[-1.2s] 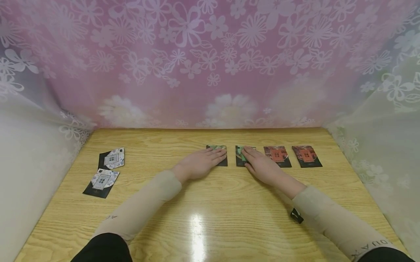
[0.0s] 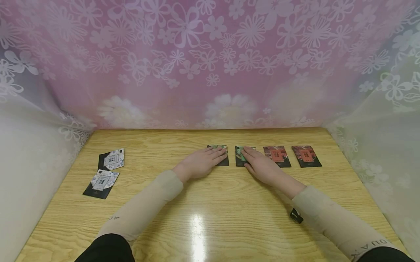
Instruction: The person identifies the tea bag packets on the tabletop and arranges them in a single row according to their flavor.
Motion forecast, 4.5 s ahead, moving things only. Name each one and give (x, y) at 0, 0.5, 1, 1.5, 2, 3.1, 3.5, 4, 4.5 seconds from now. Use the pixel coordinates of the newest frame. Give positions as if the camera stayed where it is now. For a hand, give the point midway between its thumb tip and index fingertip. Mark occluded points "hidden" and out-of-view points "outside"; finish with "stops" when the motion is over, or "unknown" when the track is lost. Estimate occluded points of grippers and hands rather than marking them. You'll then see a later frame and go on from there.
white and black tea bag packet: (102, 184) (102, 184) (102, 184) (102, 184) hidden (101, 184) (108, 183) (122, 181) (143, 173)
left hand: (227, 158) (216, 157) (181, 155) (148, 161) (128, 174) (109, 188) (114, 188) (128, 186) (148, 179)

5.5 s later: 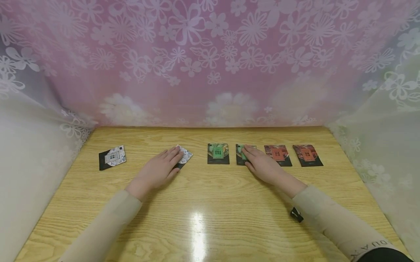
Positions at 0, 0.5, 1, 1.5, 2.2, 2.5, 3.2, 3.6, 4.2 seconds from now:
white and black tea bag packet: (178, 158) (183, 155) (192, 151) stops
left hand: (186, 161) (193, 157) (202, 153) (201, 151) (197, 151) (197, 151) unknown

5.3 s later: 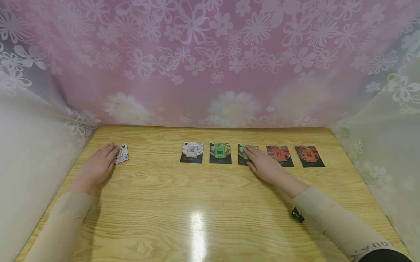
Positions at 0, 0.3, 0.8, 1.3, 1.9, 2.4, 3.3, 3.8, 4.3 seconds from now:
white and black tea bag packet: (115, 155) (115, 156) (117, 156) (132, 154) (150, 154) (151, 153) (157, 153) (162, 151) (163, 151)
left hand: (123, 154) (121, 156) (122, 155) (137, 153) (156, 152) (155, 153) (165, 152) (171, 149) (172, 149)

